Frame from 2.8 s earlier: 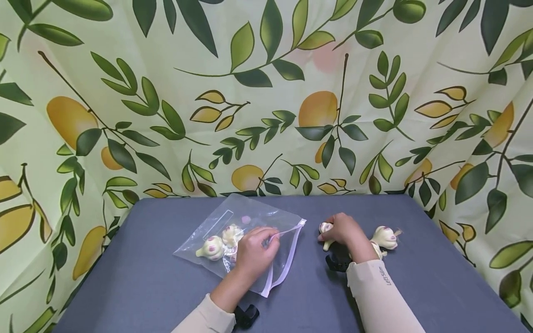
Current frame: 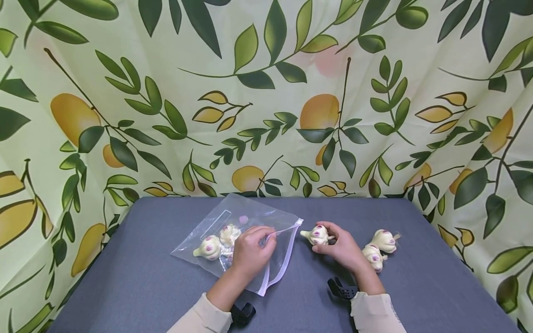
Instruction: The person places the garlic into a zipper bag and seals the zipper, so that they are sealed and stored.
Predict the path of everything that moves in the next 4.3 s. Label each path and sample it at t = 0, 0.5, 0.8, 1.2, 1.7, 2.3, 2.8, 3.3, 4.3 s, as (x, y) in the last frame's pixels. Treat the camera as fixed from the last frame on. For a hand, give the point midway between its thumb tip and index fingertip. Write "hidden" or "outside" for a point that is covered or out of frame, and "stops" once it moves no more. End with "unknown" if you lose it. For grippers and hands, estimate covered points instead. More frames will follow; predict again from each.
clear zipper bag: (240, 241) (240, 242) (239, 242) (240, 242) (243, 244) (252, 245) (253, 244) (252, 246) (244, 242)
white garlic bulb: (318, 236) (318, 236) (317, 236) (316, 239) (286, 257) (285, 238) (279, 227) (246, 219) (246, 219)
left hand: (277, 235) (277, 235) (277, 235) (277, 235) (281, 238) (291, 247) (293, 247) (290, 245) (279, 238)
right hand: (318, 238) (319, 238) (319, 237) (319, 240) (287, 259) (287, 243) (283, 233) (274, 222) (320, 248)

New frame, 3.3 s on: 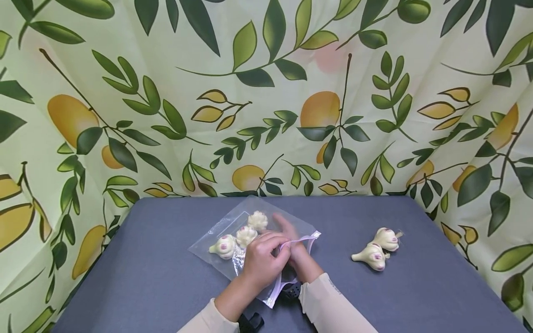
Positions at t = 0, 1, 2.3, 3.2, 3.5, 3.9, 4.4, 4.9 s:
clear zipper bag: (253, 247) (245, 243) stops
white garlic bulb: (372, 256) (372, 256) (364, 255) (354, 250) (351, 250) (345, 251) (348, 250) (349, 255)
left hand: (291, 245) (280, 238) stops
right hand: (275, 222) (322, 247) (368, 253) (362, 249) (360, 248) (349, 247) (353, 250) (344, 255)

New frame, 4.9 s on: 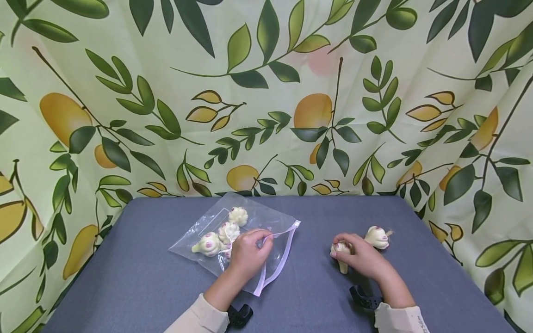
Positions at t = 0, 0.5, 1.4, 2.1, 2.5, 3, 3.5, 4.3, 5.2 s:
white garlic bulb: (341, 253) (342, 253) (340, 250) (345, 246) (343, 250) (333, 248) (329, 246) (328, 246) (307, 251)
right hand: (336, 252) (338, 255) (337, 255) (346, 253) (344, 251) (334, 250) (330, 251) (330, 252) (308, 253)

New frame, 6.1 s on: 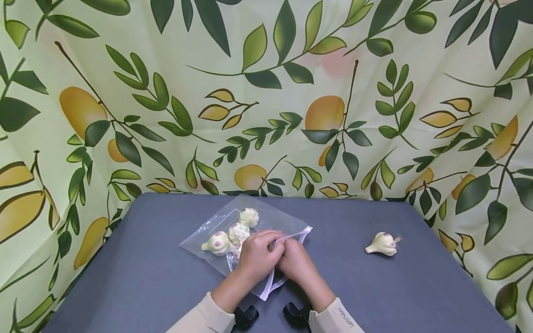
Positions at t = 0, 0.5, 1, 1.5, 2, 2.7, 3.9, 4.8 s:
white garlic bulb: (275, 238) (256, 231) (245, 233) stops
white garlic bulb: (384, 243) (384, 243) (384, 243) (384, 243) (384, 243) (384, 242) (371, 242) (366, 242)
right hand: (276, 252) (266, 238) (265, 241) (281, 253) (332, 238) (400, 236) (380, 240) (368, 244)

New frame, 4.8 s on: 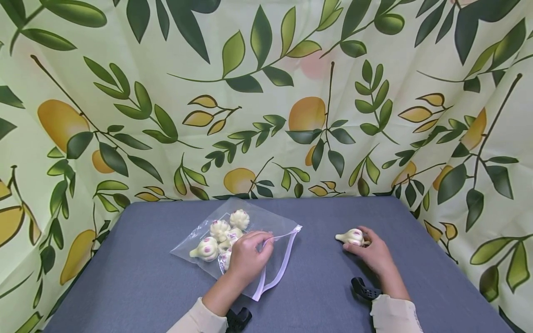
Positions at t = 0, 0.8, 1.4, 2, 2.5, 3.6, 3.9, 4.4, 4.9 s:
white garlic bulb: (354, 238) (353, 233) (346, 232) (344, 230) (339, 229) (319, 235) (303, 241) (281, 252) hidden
right hand: (356, 239) (356, 233) (348, 231) (347, 230) (343, 230) (323, 236) (306, 245) (278, 256) (275, 257)

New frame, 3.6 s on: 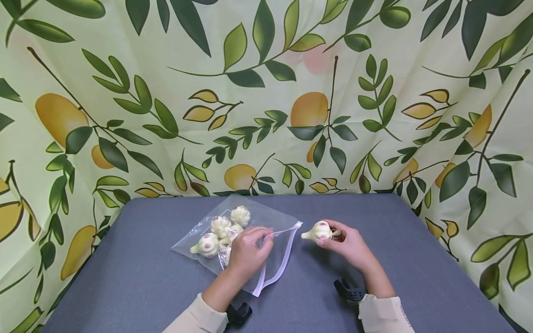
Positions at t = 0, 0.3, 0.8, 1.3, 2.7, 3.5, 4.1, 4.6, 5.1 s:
clear zipper bag: (239, 242) (239, 242) (241, 243) (244, 245) (245, 245) (247, 247) (248, 246) (252, 248) (253, 249)
white garlic bulb: (321, 232) (305, 239) (282, 250) hidden (254, 238) (254, 238) (254, 238) (254, 238) hidden
left hand: (274, 236) (275, 236) (278, 238) (281, 241) (288, 252) (294, 269) (283, 244) (285, 243) (304, 225)
right hand: (324, 234) (307, 242) (279, 253) (276, 254) (300, 239) (305, 238) (302, 229) (306, 225) (305, 223)

